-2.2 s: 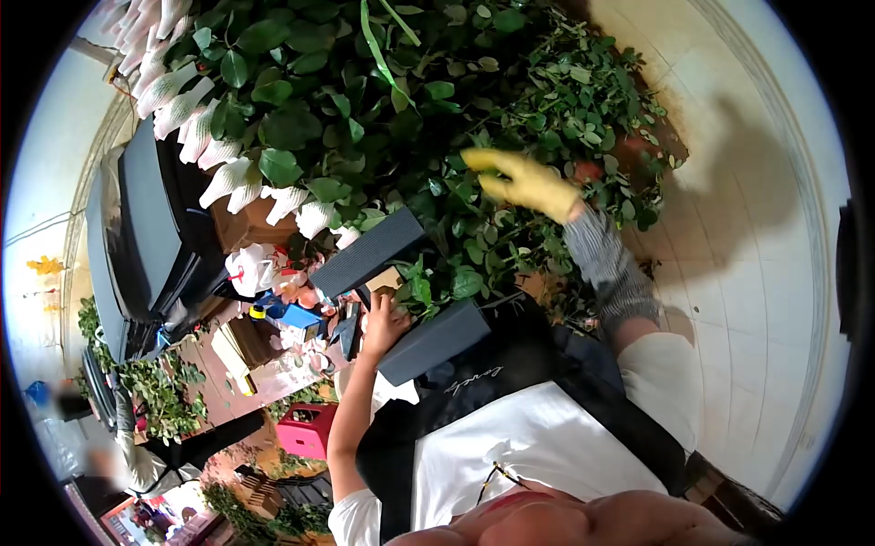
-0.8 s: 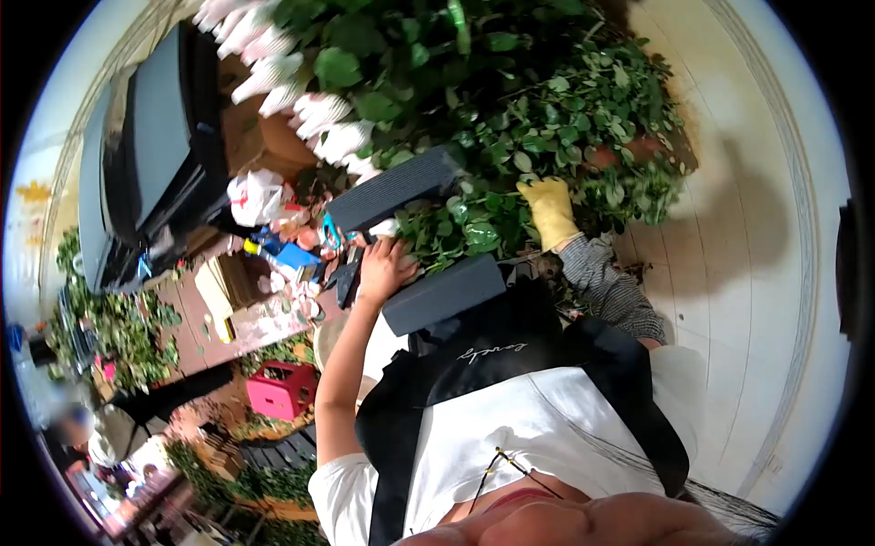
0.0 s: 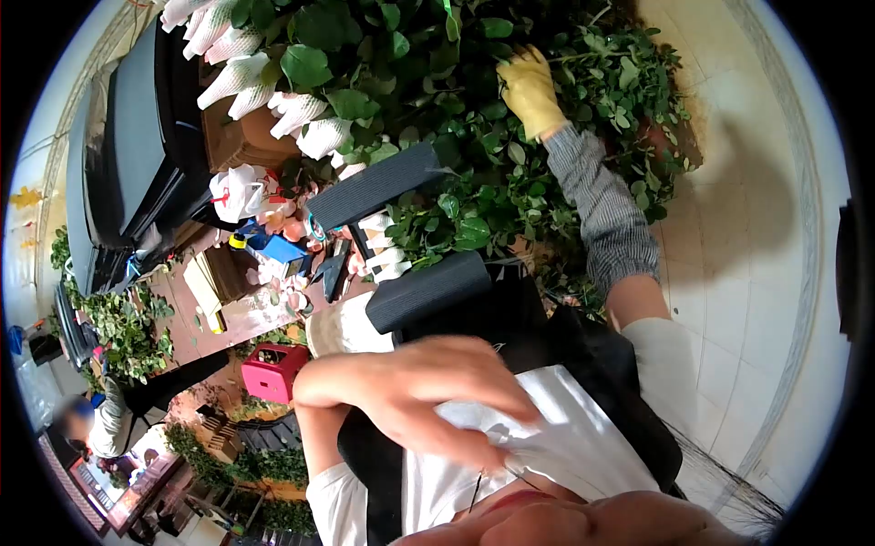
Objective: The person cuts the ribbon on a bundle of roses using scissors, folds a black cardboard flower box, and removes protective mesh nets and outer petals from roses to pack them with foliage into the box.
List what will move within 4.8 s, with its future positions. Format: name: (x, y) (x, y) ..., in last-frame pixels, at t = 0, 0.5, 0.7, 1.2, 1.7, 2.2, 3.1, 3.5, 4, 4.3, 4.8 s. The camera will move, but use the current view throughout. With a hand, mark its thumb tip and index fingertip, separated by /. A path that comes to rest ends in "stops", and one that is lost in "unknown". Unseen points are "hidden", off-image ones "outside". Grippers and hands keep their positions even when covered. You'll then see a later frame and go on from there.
long-stemmed pink rose: hidden (496, 75) (520, 78) (509, 83) (469, 199) (448, 194) stops
white mesh bud net: hidden hidden hidden hidden hidden (396, 268) (361, 269) (384, 262) (340, 278) hidden hidden
white mesh bud net: hidden hidden hidden hidden hidden hidden (371, 241) (371, 241) (371, 241) (375, 238) (336, 261)
white mesh bud net: hidden (403, 120) (430, 124) (350, 47) (372, 218) stops
left hand: (480, 434)/(508, 434) (391, 244)/(390, 227) (398, 244)/(392, 231) (390, 244)/(379, 218) (392, 244)/(379, 225) (391, 245)/(375, 233) (339, 282)/(343, 291) (381, 266)/(371, 266) (340, 269)/(339, 272) (380, 241)/(373, 238) (350, 256)/(349, 254)
right hand: (509, 83)/(504, 67) (569, 46)/(569, 23) (580, 46)/(584, 25) (626, 118)/(601, 74) (511, 189)/(502, 178) (421, 233)/(401, 215) (428, 258)/(430, 253) (403, 258)/(386, 247) (403, 250)/(410, 236) (417, 230)/(421, 223) (419, 223)/(420, 218)

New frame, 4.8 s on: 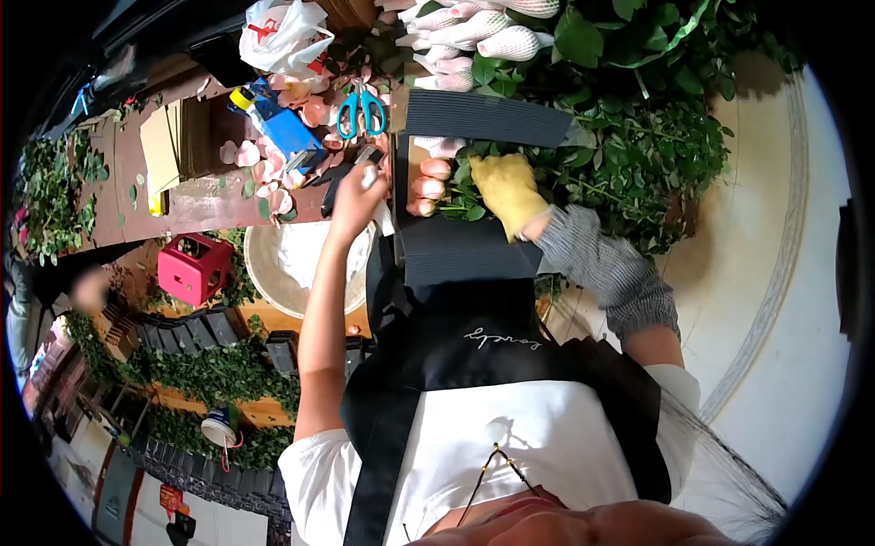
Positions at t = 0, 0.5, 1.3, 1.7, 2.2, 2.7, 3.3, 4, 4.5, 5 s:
white mesh bud net: (370, 175) (416, 162) hidden hidden hidden hidden hidden hidden hidden hidden
left hand: (386, 174)/(382, 170) (425, 158)/(420, 164) (447, 153)/(430, 155) (320, 221)/(316, 223) (412, 210)/(397, 206) (423, 213)/(401, 207) (398, 189)/(401, 177) (428, 210)/(426, 194) (431, 213)/(430, 195) (430, 164)/(408, 150)
right hand: (477, 173)/(480, 167) (474, 162)/(476, 163) (472, 163)/(479, 161) (474, 156)/(487, 160) (458, 180)/(464, 172) (449, 188)/(451, 168) (447, 192)/(450, 173) (465, 173)/(474, 165) (452, 173)/(459, 166) (453, 177)/(449, 154)

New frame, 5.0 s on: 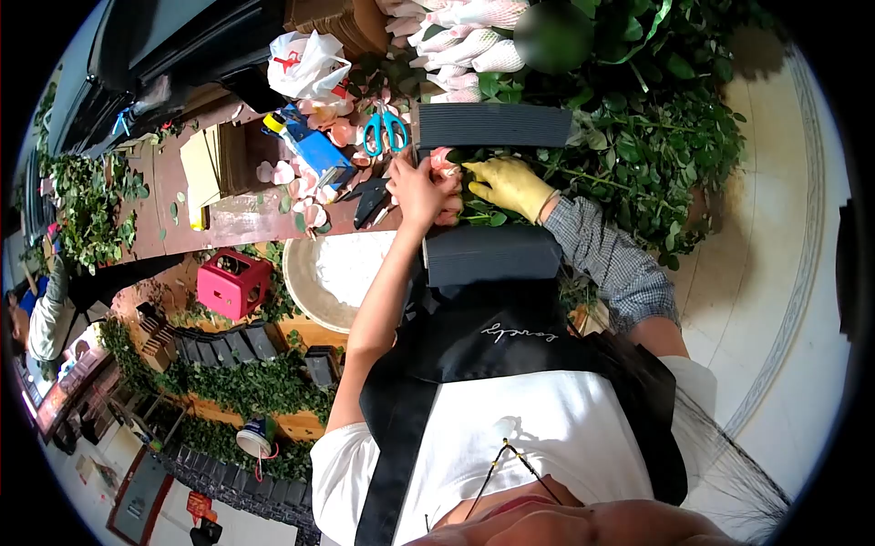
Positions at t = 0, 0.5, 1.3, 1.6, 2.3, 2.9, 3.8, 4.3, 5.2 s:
black corrugated cardboard sheet: hidden hidden hidden hidden (204, 9) outside (491, 100) (492, 237) (485, 177)
left hand: (451, 175)/(430, 163) (450, 182)/(437, 169) (428, 165)/(421, 159) (416, 159)/(410, 163) (449, 199)/(457, 193) (458, 201)/(450, 187) (442, 208)/(427, 210) (443, 201)/(431, 162) (217, 160)/(193, 156)
right hand: (473, 185)/(467, 164) (474, 173)/(468, 153) (471, 177)/(455, 148) (470, 180)/(454, 146) (465, 181)/(453, 158) outside (528, 187)/(543, 202) (488, 207)/(471, 166) (487, 212)/(466, 167)

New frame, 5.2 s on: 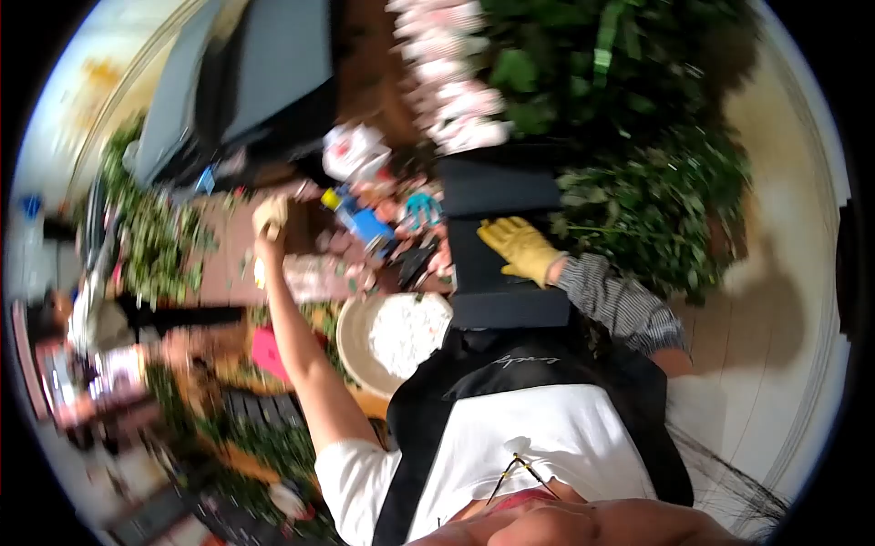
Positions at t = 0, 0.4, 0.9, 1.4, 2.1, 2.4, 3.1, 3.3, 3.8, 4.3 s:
small brown cardboard piece: (271, 214) (269, 219) (272, 242) (478, 251) stops
left hand: (284, 224)/(263, 219) (275, 227)/(256, 228) (297, 244)/(264, 242) (470, 248)/(458, 254) (478, 268)/(478, 255) (482, 266)/(479, 258) stops
right hand: (506, 269)/(484, 231) (506, 272)/(485, 229) (505, 271)/(484, 228) (509, 257)/(505, 244) (559, 221)/(537, 196) (598, 84)/(594, 66) unknown

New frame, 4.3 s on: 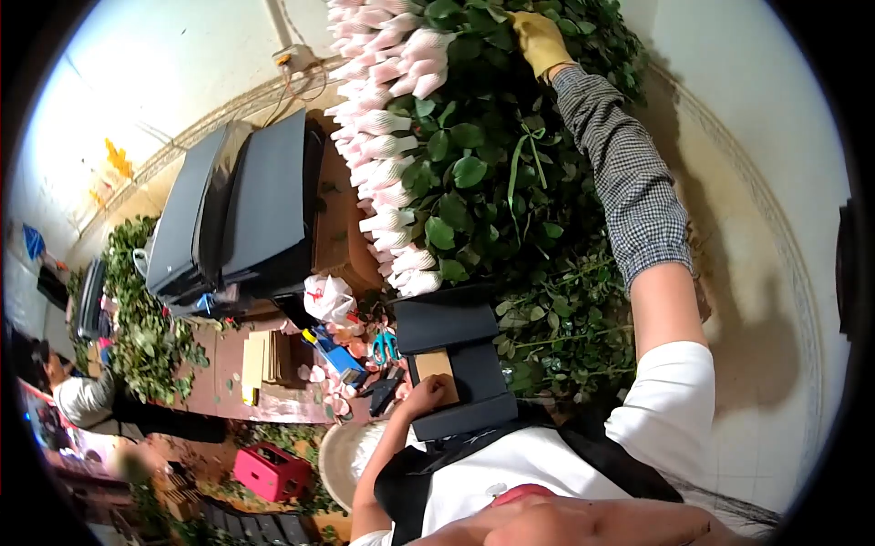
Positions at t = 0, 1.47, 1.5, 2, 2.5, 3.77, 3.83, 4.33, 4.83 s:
bunch of netted pink roses: (485, 48) (483, 99) (483, 98) (502, 41) (399, 65) (519, 259) (509, 315) (500, 372) (498, 371)
left hand: (445, 389)/(444, 382) (442, 389)/(442, 382) (442, 389)/(442, 382) (443, 387)/(441, 381) (443, 388)/(443, 382) (443, 386)/(443, 379) (443, 385)/(443, 377) (446, 386)/(452, 374) (434, 364)/(443, 368)
right hand: (516, 25)/(503, 10) (517, 61)/(512, 44) (516, 63)/(511, 47) (527, 25)/(536, 7) (459, 23)/(440, 3) (573, 242)/(571, 234) (558, 284)/(560, 279) (534, 353)/(532, 341) (543, 361)/(542, 345)

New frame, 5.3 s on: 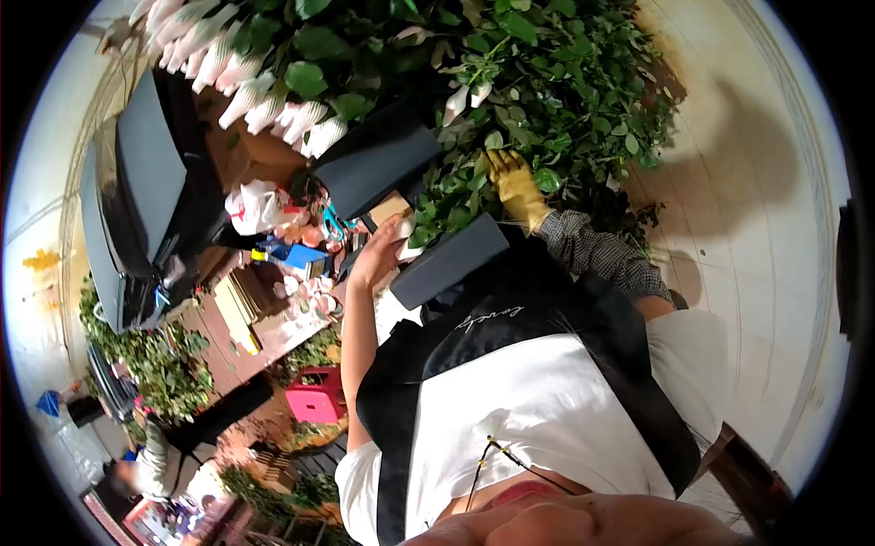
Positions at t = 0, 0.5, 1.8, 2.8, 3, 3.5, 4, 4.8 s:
long-stemmed pink rose: outside outside (501, 157) hidden hidden hidden hidden hidden
long-stemmed pink rose: (506, 41) (506, 41) (506, 41) (506, 41) (506, 41) (520, 39) (461, 141) (466, 156)
left hand: (388, 225)/(404, 215) (419, 250)/(411, 218) (420, 247)/(405, 219) (407, 239)/(409, 219) (407, 244)/(406, 221) (408, 235)/(401, 221) (417, 239)/(396, 211) (411, 242)/(402, 223)
right hand: (510, 166)/(496, 148) (513, 186)/(495, 154) (528, 166)/(516, 155) (546, 44)/(532, 32) (536, 49)/(528, 45) (535, 31)/(524, 20) (499, 117)/(481, 95) (485, 153)/(472, 151)

